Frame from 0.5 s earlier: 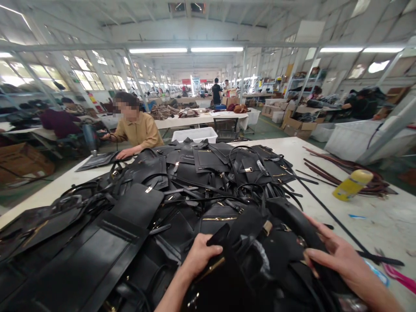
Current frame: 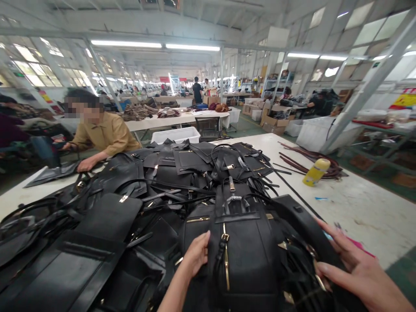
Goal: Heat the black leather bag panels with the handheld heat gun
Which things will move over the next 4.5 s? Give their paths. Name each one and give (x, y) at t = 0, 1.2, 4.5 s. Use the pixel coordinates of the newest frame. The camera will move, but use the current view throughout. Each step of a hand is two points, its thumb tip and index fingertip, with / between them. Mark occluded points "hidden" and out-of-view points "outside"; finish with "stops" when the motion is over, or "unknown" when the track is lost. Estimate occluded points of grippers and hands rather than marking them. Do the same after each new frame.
black handheld heat gun with hose: hidden outside (254, 227)
black leather bag panel: (244, 251) (236, 252) (223, 244)
left hand: (215, 235)/(217, 238) (203, 275)/(201, 278) (246, 285)/(248, 278)

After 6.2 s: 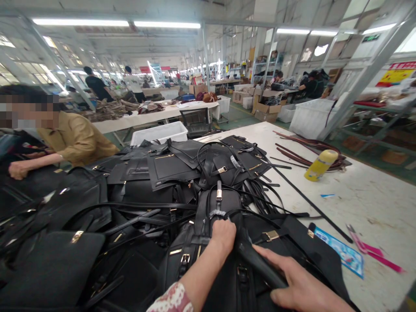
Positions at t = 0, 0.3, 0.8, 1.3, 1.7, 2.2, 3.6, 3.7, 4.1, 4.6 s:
black handheld heat gun with hose: (257, 258) (258, 259) (244, 249) (243, 227) (237, 247) (235, 249) (358, 303) (361, 304) outside outside
black leather bag panel: (220, 264) (220, 264) (220, 264) (220, 264) (220, 264) (220, 264) hidden hidden (224, 288) (220, 309)
left hand: (231, 231)/(233, 233) (221, 232)/(223, 234) (195, 237)/(189, 227) (194, 244)/(187, 231) (199, 234)/(194, 228) (197, 232)/(196, 237) unknown
right hand: (280, 298)/(253, 247) (282, 297)/(255, 246) (264, 277)/(242, 235) (249, 252)/(241, 214) (243, 268)/(229, 232) (246, 273)/(227, 233) outside/(362, 286) outside/(371, 289) outside outside

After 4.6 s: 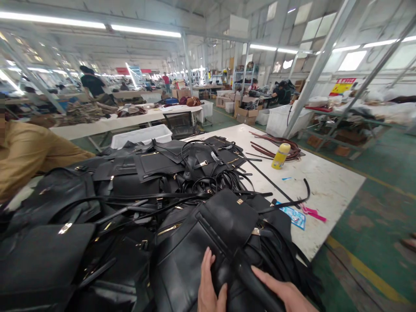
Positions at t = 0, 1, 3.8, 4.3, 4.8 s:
black handheld heat gun with hose: (254, 279) (219, 233) hidden hidden outside
black leather bag panel: (198, 256) (198, 256) hidden (195, 279) (201, 270)
left hand: (221, 284)/(209, 256) (193, 236)/(189, 221) unknown
right hand: outside/(251, 269) (218, 243)/(213, 212) unknown

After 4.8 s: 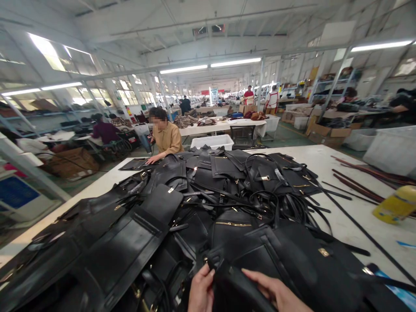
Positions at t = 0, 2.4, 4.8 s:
black handheld heat gun with hose: (242, 286) (320, 277) hidden
black leather bag panel: (260, 264) (249, 285) (132, 241)
black leather bag panel: (231, 230) (231, 230) (236, 268)
left hand: (218, 270)/(219, 258) (222, 272)/(218, 255) (207, 243)/(206, 235)
right hand: outside/(236, 267) outside/(316, 262) unknown

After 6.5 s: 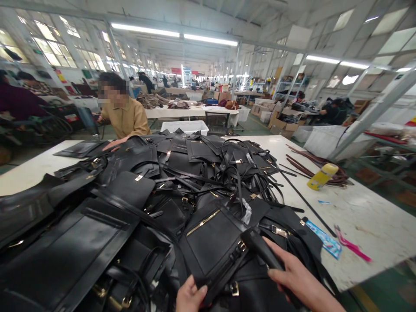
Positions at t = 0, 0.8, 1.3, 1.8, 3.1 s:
black handheld heat gun with hose: (263, 251) (236, 297) (242, 303) (244, 263) (235, 247)
black leather bag panel: (221, 256) (224, 252) (227, 254) hidden (233, 274)
left hand: (210, 284)/(205, 273) (211, 286)/(213, 284) (216, 297)/(215, 286) unknown
right hand: (271, 271)/(262, 237) outside/(233, 278) outside/(235, 286) (261, 294)/(242, 247) (244, 274)/(232, 233)

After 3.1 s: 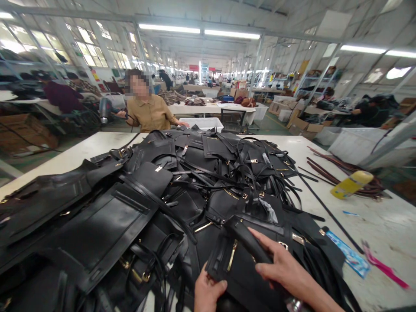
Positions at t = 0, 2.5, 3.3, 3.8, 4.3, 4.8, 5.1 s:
black handheld heat gun with hose: (250, 243) (363, 262) (310, 244) (307, 236) (296, 231) (315, 246) (310, 246)
black leather bag panel: (244, 269) hidden (240, 239) stops
right hand: (259, 269)/(247, 229) (371, 290)/(371, 259) (317, 262)/(306, 229) (318, 252)/(302, 219) (306, 249)/(288, 217) (329, 273)/(311, 238) (325, 276)/(305, 238)

